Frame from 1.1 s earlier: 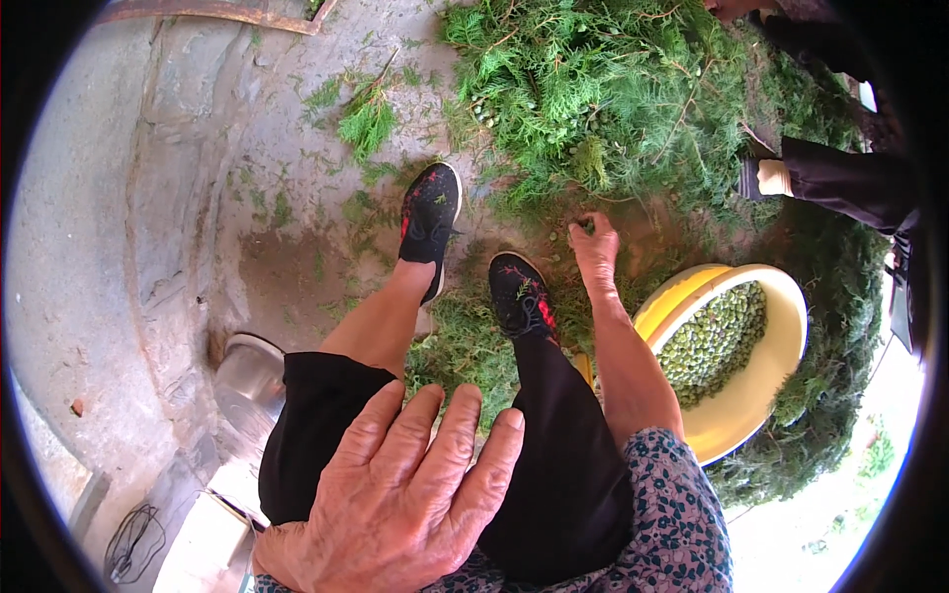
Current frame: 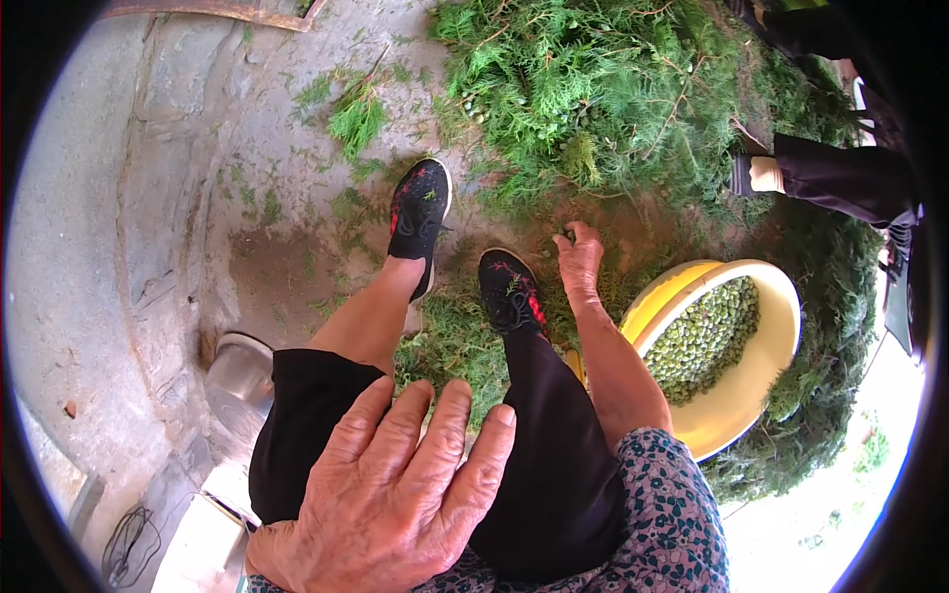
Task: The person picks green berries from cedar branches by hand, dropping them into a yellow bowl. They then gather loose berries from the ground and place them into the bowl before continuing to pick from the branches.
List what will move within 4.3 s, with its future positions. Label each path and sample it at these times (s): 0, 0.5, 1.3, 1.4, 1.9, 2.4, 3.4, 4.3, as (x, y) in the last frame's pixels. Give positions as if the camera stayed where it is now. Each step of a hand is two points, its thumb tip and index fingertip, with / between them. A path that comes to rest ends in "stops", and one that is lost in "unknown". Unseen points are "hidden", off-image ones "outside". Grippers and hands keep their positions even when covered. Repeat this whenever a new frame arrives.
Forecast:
small handful of green berries: (569, 236) (569, 262) (684, 309) hidden hidden hidden hidden hidden
left hand: (479, 469)/(516, 410) (479, 473)/(516, 409) (467, 474)/(501, 411) (464, 470)/(502, 411) (467, 469)/(504, 405) (475, 456)/(518, 394) (465, 343)/(464, 272) (392, 303)/(374, 247)
right hand: (559, 236)/(568, 228) (563, 258)/(563, 245) (667, 298)/(678, 285) (694, 323)/(704, 309) (568, 269)/(578, 257) (599, 290)/(609, 278) (742, 419)/(752, 411) (753, 390)/(757, 379)

